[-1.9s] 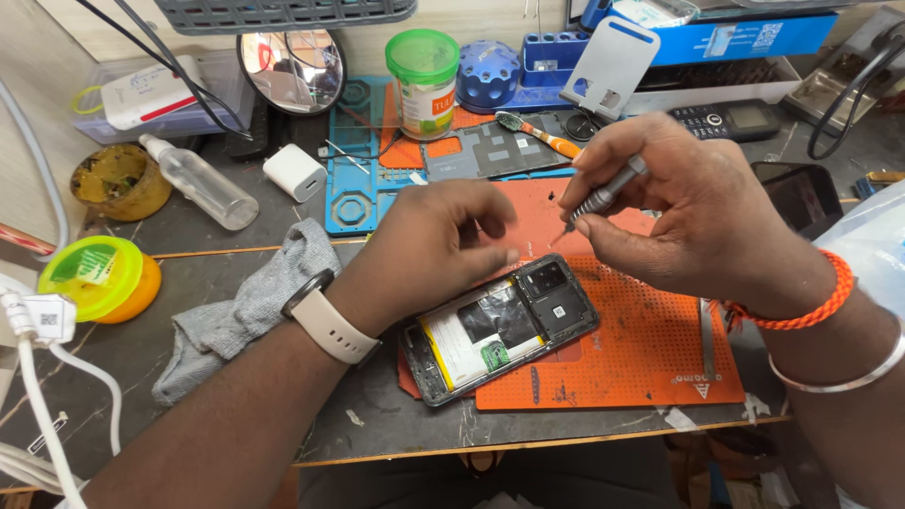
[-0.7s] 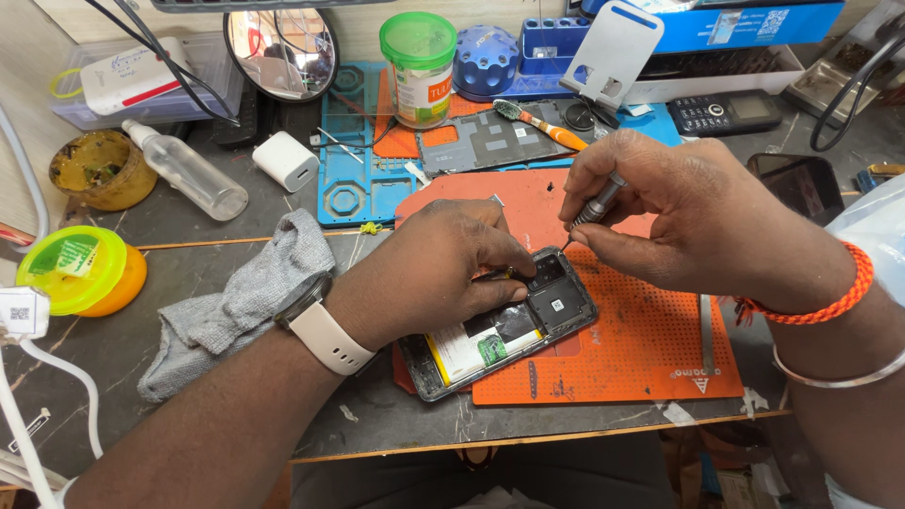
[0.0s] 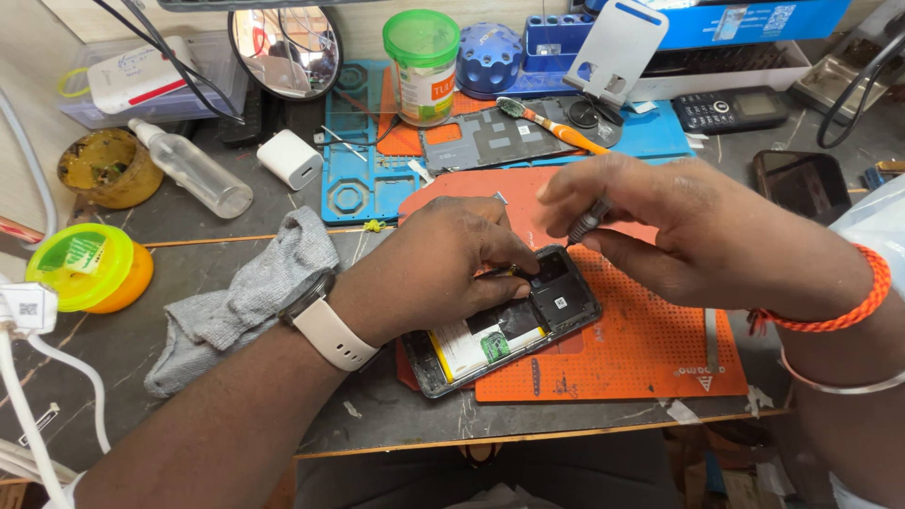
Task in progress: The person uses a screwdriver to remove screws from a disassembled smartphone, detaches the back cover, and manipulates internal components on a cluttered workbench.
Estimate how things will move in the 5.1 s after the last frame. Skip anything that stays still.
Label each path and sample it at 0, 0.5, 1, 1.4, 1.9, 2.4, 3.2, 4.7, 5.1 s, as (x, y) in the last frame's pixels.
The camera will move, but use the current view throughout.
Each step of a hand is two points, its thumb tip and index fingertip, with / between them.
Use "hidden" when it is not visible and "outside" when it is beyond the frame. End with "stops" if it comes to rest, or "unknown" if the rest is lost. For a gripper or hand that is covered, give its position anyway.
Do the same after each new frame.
opened smartphone with exposed battery: (499, 322) (500, 319) (500, 319) (500, 319) (500, 319) (500, 319) (504, 319) (451, 155) (453, 155)
silver precision screwdriver: (591, 218) (596, 205) (600, 211) (614, 194) (593, 167) (588, 164) (645, 111) (581, 169) (577, 175)
left hand: (522, 300)/(531, 273) (479, 235)/(484, 222) (448, 255)/(451, 245) (458, 250)/(448, 235) (492, 218)/(483, 184) (510, 231)/(505, 169) (518, 372)/(484, 271) (461, 173)/(443, 109) (460, 172)/(442, 108)
right hand: (585, 253)/(555, 199) (570, 251)/(561, 174) (589, 243)/(580, 186) (594, 223)/(593, 163) (582, 175)/(599, 116) (579, 176)/(593, 119) (623, 118)/(653, 66) (578, 184)/(577, 151) (560, 195)/(580, 154)

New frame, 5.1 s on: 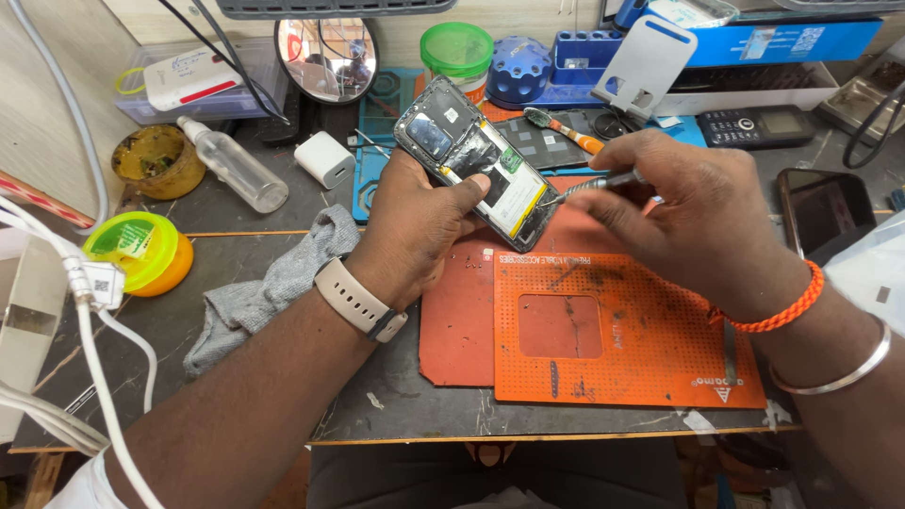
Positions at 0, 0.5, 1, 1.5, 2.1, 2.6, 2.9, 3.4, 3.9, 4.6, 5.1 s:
silver precision screwdriver: (597, 185) (599, 185) (599, 186) (594, 183) (595, 184) (567, 231) (541, 250) (598, 168) (599, 162) (595, 167) (595, 190)
left hand: (485, 180)/(470, 120) (481, 193)/(480, 123) (482, 192)/(477, 118) (481, 193)/(466, 108) (481, 191)/(472, 119) (475, 188)/(465, 121) (474, 190)/(439, 95) (464, 188)/(407, 89) (514, 203)/(515, 180) (509, 202)/(506, 191) (490, 208)/(490, 165)
right hand: (581, 204)/(601, 166) (573, 202)/(594, 162) (582, 208)/(598, 162) (584, 215)/(589, 164) (577, 203)/(586, 162) (557, 255)/(549, 215) (537, 273)/(530, 240) (596, 185)/(601, 144) (605, 178)/(607, 137) (593, 186)/(603, 147) (589, 201)/(598, 163)

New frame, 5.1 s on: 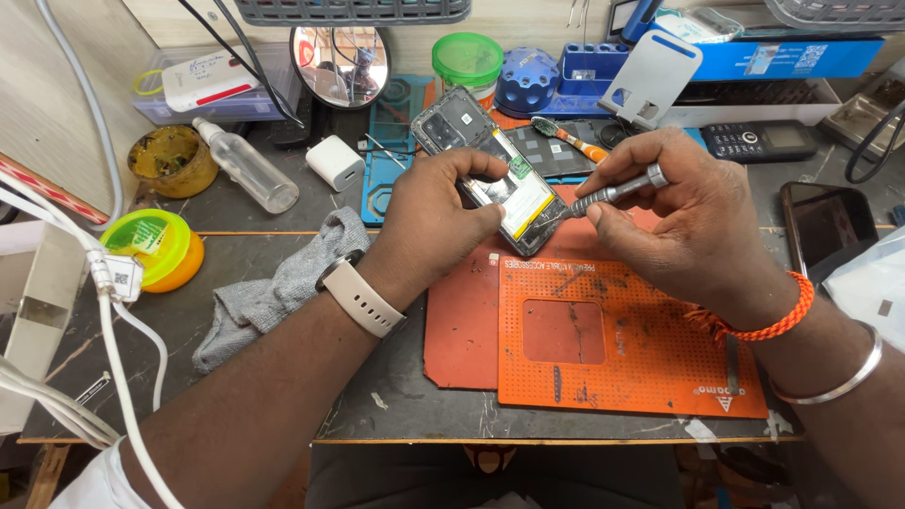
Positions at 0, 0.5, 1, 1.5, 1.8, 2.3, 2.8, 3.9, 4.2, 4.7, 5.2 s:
opened smartphone with exposed battery: (491, 171) (492, 170) (490, 171) (489, 170) (487, 172) (490, 168) (490, 168) (490, 173) (504, 162) (507, 163) (518, 155)
silver precision screwdriver: (604, 195) (598, 197) (589, 208) (589, 205) (589, 205) (585, 214) (585, 214) (619, 185) (612, 167) (631, 174) (586, 225)
left hand: (499, 210)/(500, 169) (499, 214)/(500, 172) (495, 208)/(498, 172) (488, 212)/(497, 175) (491, 210)/(499, 171) (488, 210)/(499, 170) (489, 210)/(498, 171) (494, 210)/(500, 189) (530, 220)/(525, 193) (522, 213)/(519, 207) (540, 234)/(526, 218)
right hand: (598, 205)/(608, 168) (584, 207)/(595, 176) (572, 226)/(578, 178) (574, 225)/(582, 171) (574, 224)/(591, 173) (567, 241)/(577, 189) (567, 234)/(576, 187) (601, 203)/(613, 148) (610, 190)/(620, 137) (628, 188)/(640, 111) (550, 233)/(566, 168)

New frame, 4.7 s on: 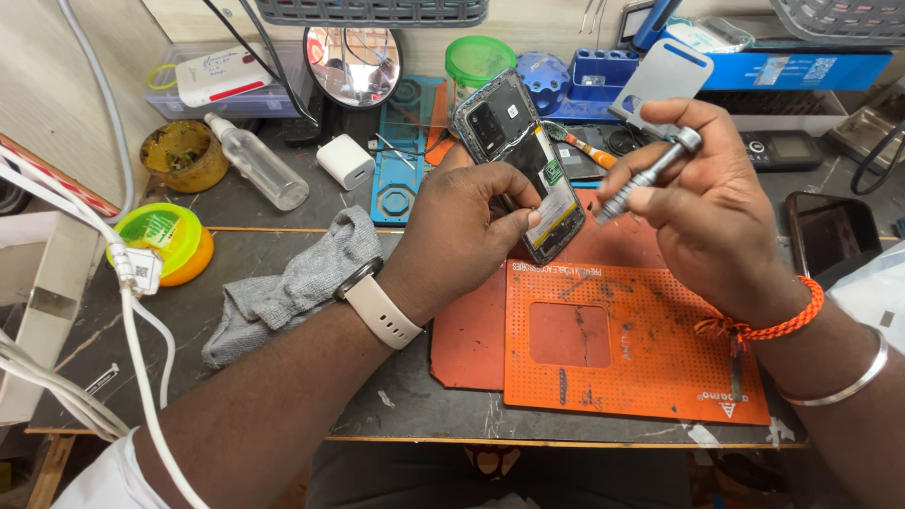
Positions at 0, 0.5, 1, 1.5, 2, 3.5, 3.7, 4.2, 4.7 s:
opened smartphone with exposed battery: (519, 165) (531, 158) (554, 156) (534, 168) (535, 167) (566, 159) (567, 158) (569, 156) (557, 164)
silver precision screwdriver: (642, 180) (596, 229) (583, 240) (685, 204) (654, 179) (616, 214) (620, 212) (618, 212) (653, 180)
left hand: (533, 216)/(530, 210) (550, 237)/(537, 220) (549, 240)/(539, 233) (537, 222)/(531, 213) (544, 220)/(539, 210) (572, 235)/(569, 216) (577, 233)/(572, 214) (577, 236)/(560, 224) (552, 216)/(546, 210)
right hand: (640, 194)/(653, 118) (560, 236)/(578, 172) (571, 238)/(564, 182) (677, 175)/(638, 180) (622, 177)/(612, 168) (586, 225)/(599, 178) (581, 229)/(599, 175) (581, 234)/(594, 176) (623, 175)/(608, 188)

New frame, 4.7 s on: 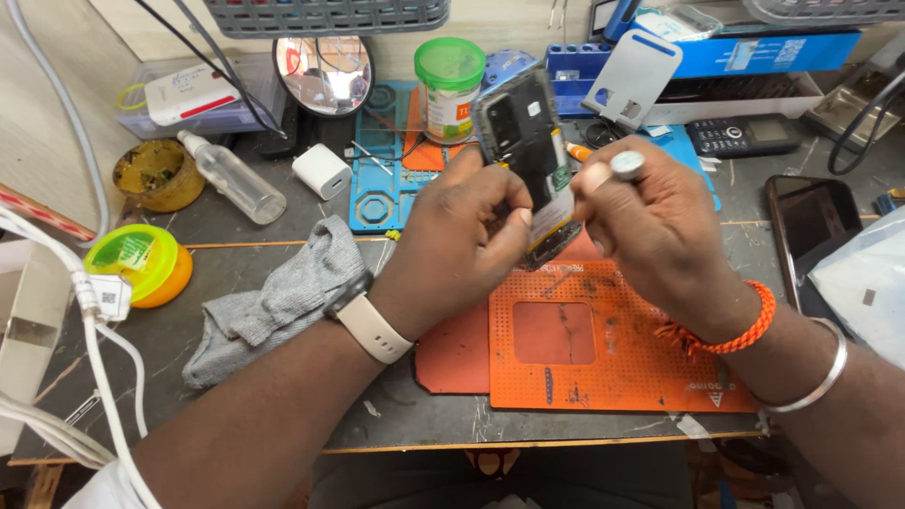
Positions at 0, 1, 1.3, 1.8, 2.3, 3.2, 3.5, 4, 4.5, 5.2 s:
opened smartphone with exposed battery: (527, 164) (529, 169) (529, 171) (498, 167) (492, 165) (489, 170) stops
silver precision screwdriver: (622, 175) (614, 168) (613, 171) (611, 186) (578, 220) (571, 232) (572, 231) (573, 230) (568, 236) (555, 245)
left hand: (525, 216)/(519, 211) (521, 206)/(519, 201) (521, 206)/(517, 202) (496, 201)/(492, 174) (489, 203)/(487, 173) (484, 199)/(485, 170) (484, 201)/(485, 173) stops
right hand: (592, 172)/(579, 185) (608, 180)/(636, 137) (605, 184)/(635, 139) (593, 204)/(620, 157) (566, 238)/(579, 196) (571, 245)/(573, 206) (570, 248)/(571, 207) (569, 246)/(574, 208) (552, 256)/(564, 207) (550, 271)/(546, 225)

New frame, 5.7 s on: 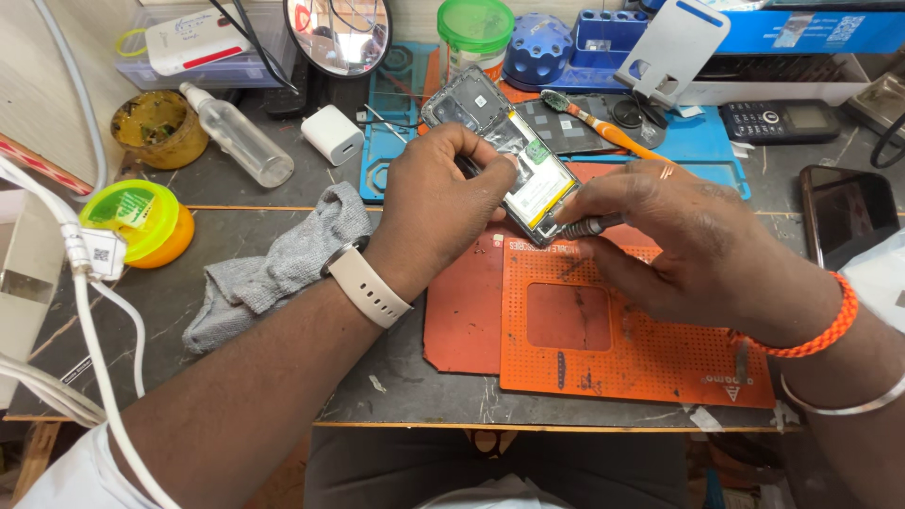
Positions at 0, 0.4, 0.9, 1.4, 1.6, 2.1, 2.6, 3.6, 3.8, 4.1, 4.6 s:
opened smartphone with exposed battery: (505, 156) (502, 164) (504, 176) (551, 236) (551, 246) (486, 203) (481, 177) (495, 189) (497, 188) (504, 193) (494, 189)
silver precision screwdriver: (583, 228) (591, 224) (588, 226) (607, 262) (607, 264) (539, 247) (520, 239) (571, 182) (571, 182) (606, 166) (610, 167)
left hand: (509, 166)/(495, 169) (511, 167)/(488, 178) (509, 183)/(479, 199) (563, 241)/(529, 253) (555, 245)/(521, 248) (483, 223)/(474, 212) (464, 210)/(470, 198) (496, 235)/(496, 218) (500, 233)/(494, 215) (501, 252)/(508, 201) (506, 284)/(522, 248)
right hand: (585, 260)/(578, 213) (570, 251)/(579, 198) (571, 260)/(570, 199) (589, 306)/(584, 236) (606, 300)/(597, 247) (543, 279)/(519, 219) (510, 266)/(502, 222) (550, 204)/(568, 143) (548, 204)/(567, 144) (577, 186)/(595, 124) (589, 192)/(599, 135)

